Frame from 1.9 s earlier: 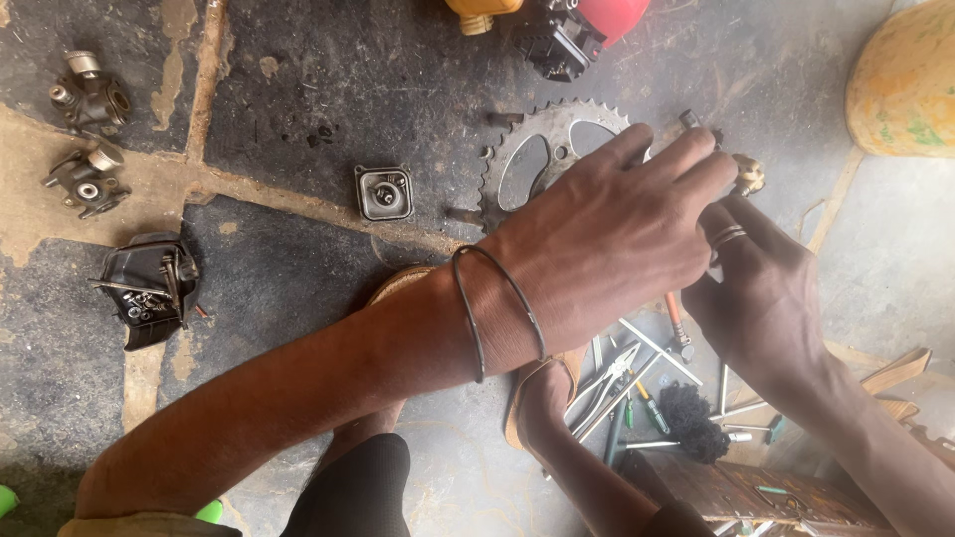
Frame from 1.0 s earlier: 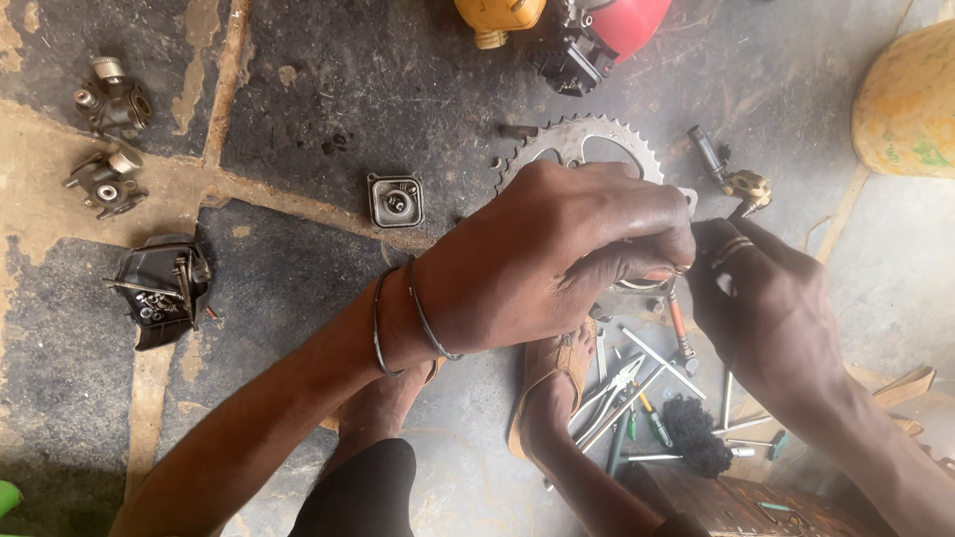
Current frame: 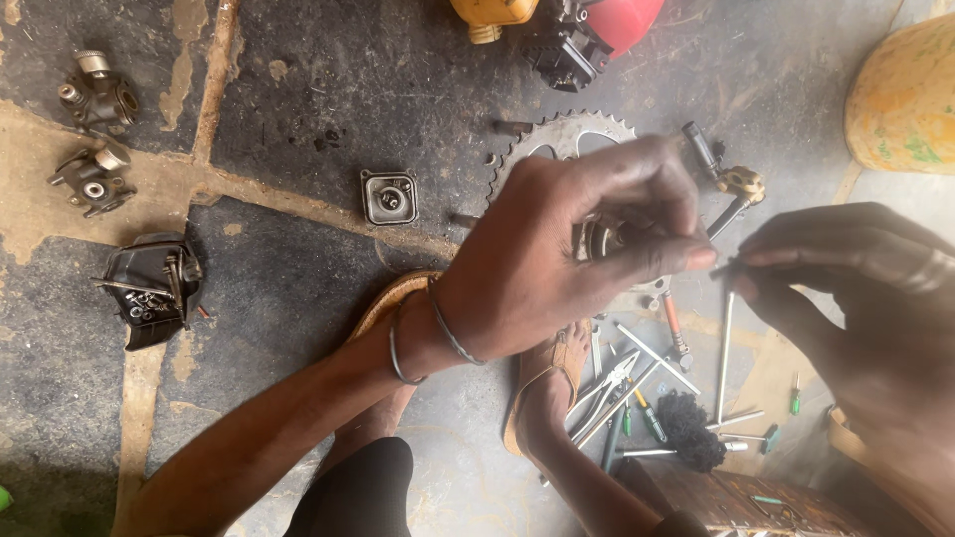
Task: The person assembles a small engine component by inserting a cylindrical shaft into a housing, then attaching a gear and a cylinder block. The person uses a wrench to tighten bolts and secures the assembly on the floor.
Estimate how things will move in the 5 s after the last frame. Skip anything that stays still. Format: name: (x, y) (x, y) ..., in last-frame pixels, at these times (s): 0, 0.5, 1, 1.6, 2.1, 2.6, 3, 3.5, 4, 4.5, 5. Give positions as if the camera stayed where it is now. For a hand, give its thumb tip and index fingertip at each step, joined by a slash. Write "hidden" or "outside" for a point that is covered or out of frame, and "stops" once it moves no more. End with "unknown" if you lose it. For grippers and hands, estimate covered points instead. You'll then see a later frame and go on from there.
left hand: (706, 256)/(682, 245) (612, 250)/(595, 237) (549, 260)/(529, 248) (529, 257)/(512, 248) (529, 259)/(511, 249) (518, 254)/(504, 244) stops
right hand: (735, 284)/(741, 250) (706, 257)/(700, 227) (684, 252)/(700, 238) (691, 265)/(695, 243) (699, 256)/(688, 237) (706, 262)/(707, 243) (689, 269)/(696, 252) (703, 247)/(708, 248) (693, 258)/(692, 241) (696, 251)/(697, 246) (703, 239)/(700, 244)

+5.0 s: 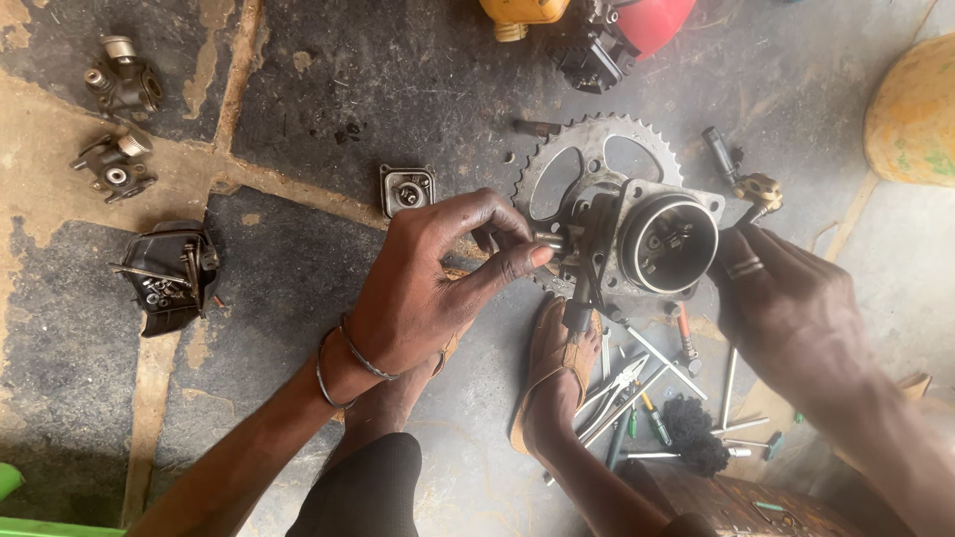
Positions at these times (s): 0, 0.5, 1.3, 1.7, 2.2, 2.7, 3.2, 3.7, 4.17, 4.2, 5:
grey metal pump housing with round flanged opening: (643, 242) (648, 237) (650, 237) (638, 238) (633, 240) (640, 287) (680, 239) (658, 231) (658, 220) (657, 221) (679, 227)
left hand: (541, 260)/(522, 252) (666, 253)/(654, 232) (648, 214)/(634, 210) (652, 189)/(644, 181) (670, 200)/(680, 143) (643, 292)/(650, 216) (683, 300)/(643, 253) (552, 245)/(563, 220) (531, 255)/(530, 232) (536, 257)/(534, 235) (612, 248)/(621, 238)
right hand: (720, 245)/(717, 250) (712, 242)/(710, 248) (698, 257)/(695, 248) (710, 245)/(689, 228) (779, 348)/(790, 325) (684, 326)/(691, 314) (737, 195)/(744, 184) (698, 290)/(721, 275) (705, 274)/(723, 262) (704, 273)/(721, 261) (685, 264)/(711, 242)

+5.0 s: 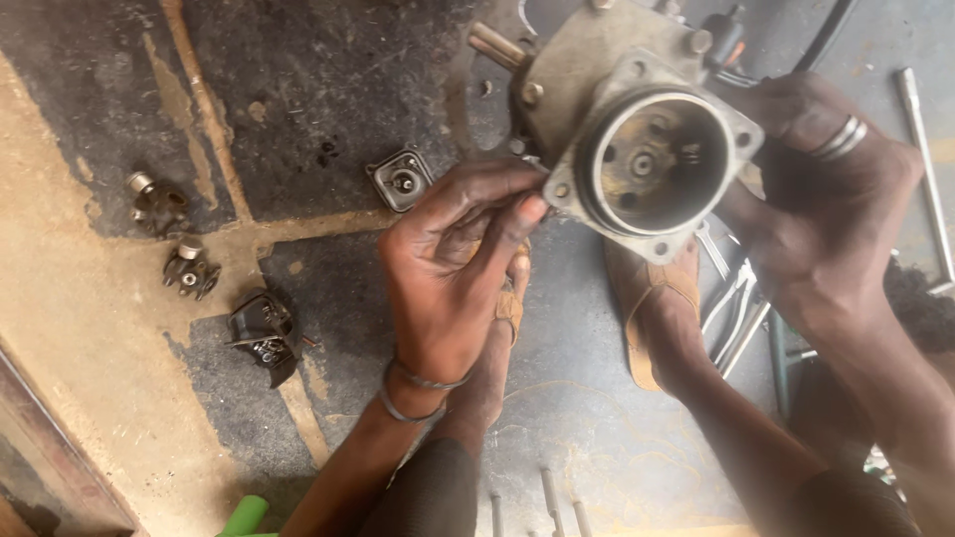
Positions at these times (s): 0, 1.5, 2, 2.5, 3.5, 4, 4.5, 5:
left hand: (532, 211)/(536, 194) (565, 215)/(543, 160) (569, 226)/(548, 173) (560, 217)/(545, 160) (578, 197)/(549, 152) (564, 187)/(553, 159) (563, 188)/(557, 163) (556, 193)/(543, 160)
right hand: (690, 165)/(717, 114) (683, 188)/(711, 142) (684, 190)/(708, 140) (687, 190)/(709, 145) (707, 154)/(721, 126) (701, 160)/(711, 142) (705, 153)/(710, 127) (681, 159)/(695, 138)

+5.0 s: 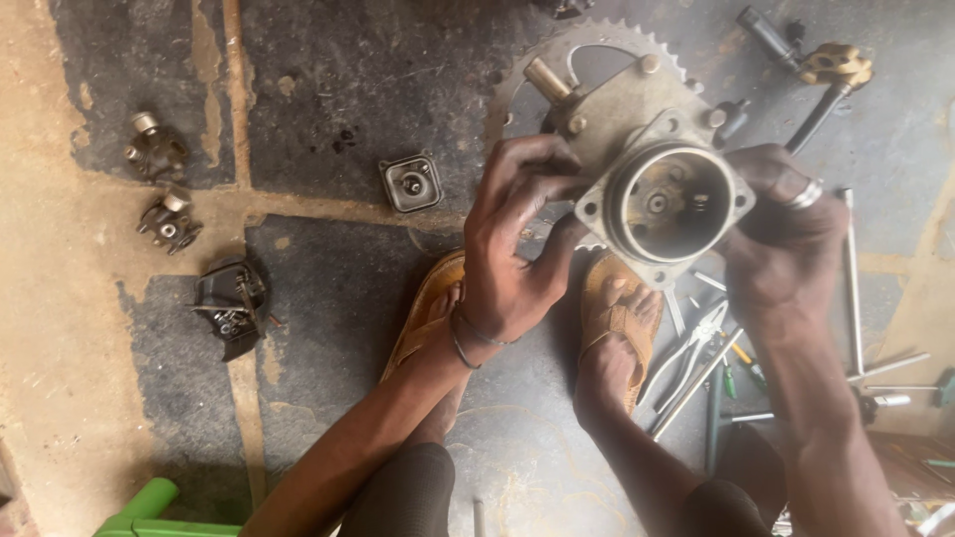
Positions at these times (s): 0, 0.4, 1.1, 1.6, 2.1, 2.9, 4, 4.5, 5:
grey metal pump housing with round flanged opening: (654, 170) (637, 168) (603, 155) (572, 149) (572, 148) (568, 145) (648, 146) (658, 150) (668, 156)
left hand: (583, 211)/(580, 180) (590, 208)/(577, 177) (534, 192)/(541, 168) (510, 187)/(504, 161) (509, 187)/(507, 161) (507, 187)/(497, 151) (579, 189)/(592, 166) (591, 197)/(599, 169) (599, 202)/(601, 176)
right hand: (688, 206)/(704, 191) (686, 211)/(700, 192) (655, 197)/(670, 152) (645, 199)/(653, 158) (644, 197)/(642, 163) (645, 190)/(646, 153) (692, 194)/(702, 161) (713, 195)/(719, 165) (709, 185)/(719, 169)

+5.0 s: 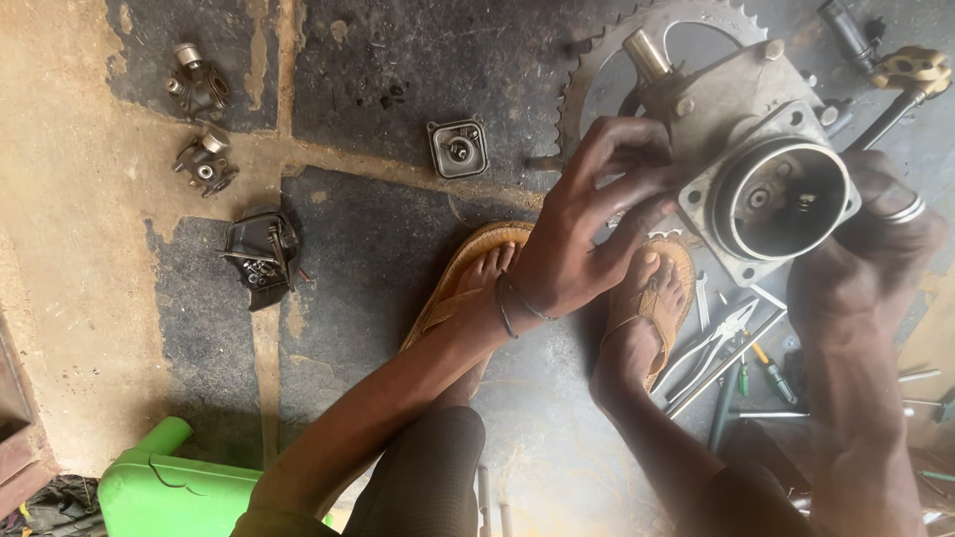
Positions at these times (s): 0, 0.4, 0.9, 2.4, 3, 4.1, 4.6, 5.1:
grey metal pump housing with round flanged opening: (755, 164) (753, 168) (764, 174) (754, 160) (749, 169) (735, 167) (699, 176) (686, 153)
left hand: (670, 205)/(681, 177) (670, 204)/(675, 181) (679, 210)/(686, 186) (673, 214)/(665, 187) (674, 212)/(681, 181) (659, 206)/(678, 157) (630, 209)/(642, 167) (644, 215)/(630, 139)
right hand: (788, 201)/(803, 186) (790, 209)/(804, 197) (800, 230)/(839, 201) (794, 203)/(803, 188) (832, 232)/(885, 190) (795, 231)/(799, 188) (786, 258)/(811, 224) (712, 276)/(725, 253)

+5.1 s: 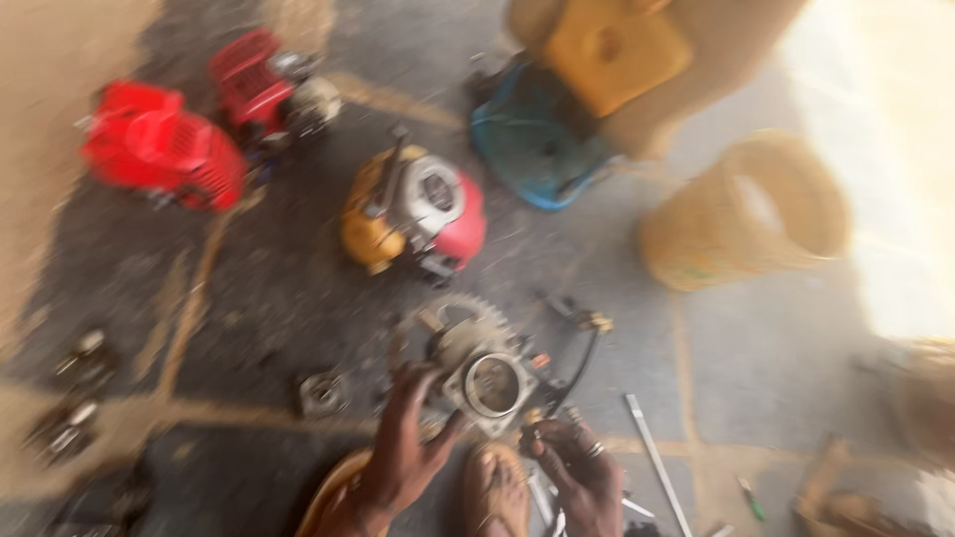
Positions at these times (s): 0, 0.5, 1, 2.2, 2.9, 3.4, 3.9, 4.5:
grey metal pump housing with round flanged opening: (480, 370) (495, 362) (503, 363) (513, 364) (517, 365) (507, 368) (499, 375) (480, 363)
left hand: (468, 413)/(446, 367) (462, 426)/(447, 395) (442, 430)/(433, 412) (464, 453)/(455, 436) (464, 452)/(456, 434) (465, 452)/(456, 434) (481, 438)/(471, 397) (473, 421)/(457, 391)
right hand: (536, 452)/(540, 433) (516, 426)/(521, 410) (511, 414)/(524, 405) (509, 416)/(536, 389) (507, 411)/(542, 379) (496, 411)/(532, 377) (525, 440)/(549, 406) (476, 412)/(494, 389)

